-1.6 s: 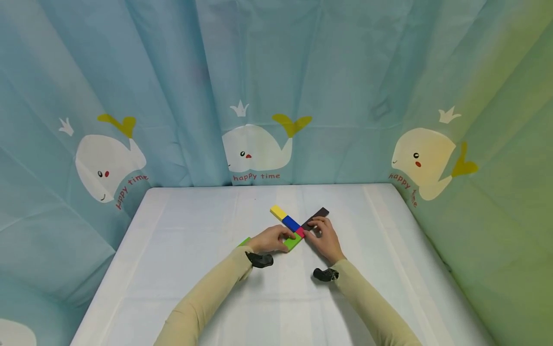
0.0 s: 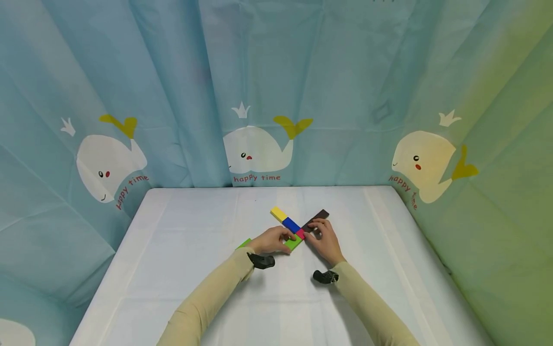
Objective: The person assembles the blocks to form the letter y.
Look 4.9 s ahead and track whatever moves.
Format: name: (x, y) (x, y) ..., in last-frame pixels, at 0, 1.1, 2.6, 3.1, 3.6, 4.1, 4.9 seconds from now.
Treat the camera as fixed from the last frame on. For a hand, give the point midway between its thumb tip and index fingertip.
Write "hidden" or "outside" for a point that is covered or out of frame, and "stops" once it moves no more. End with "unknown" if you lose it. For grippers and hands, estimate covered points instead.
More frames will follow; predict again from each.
green rectangular block: (245, 244) (242, 248) (264, 259) (272, 259) (276, 259) (278, 256) (279, 255)
left hand: (304, 247) (257, 247) (277, 259) (283, 263) (288, 260) stops

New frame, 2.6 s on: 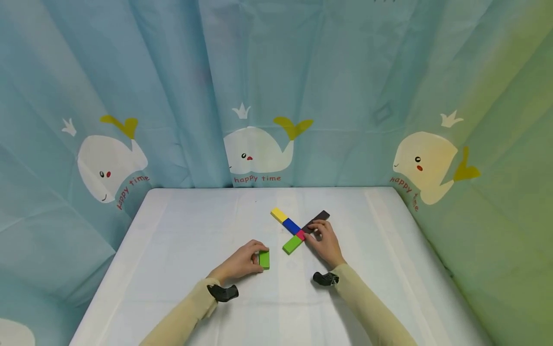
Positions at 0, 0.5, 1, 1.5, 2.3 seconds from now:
green rectangular block: (264, 259) (272, 260) (276, 260) (278, 257) (279, 256)
left hand: (277, 260) (283, 264) (288, 262) stops

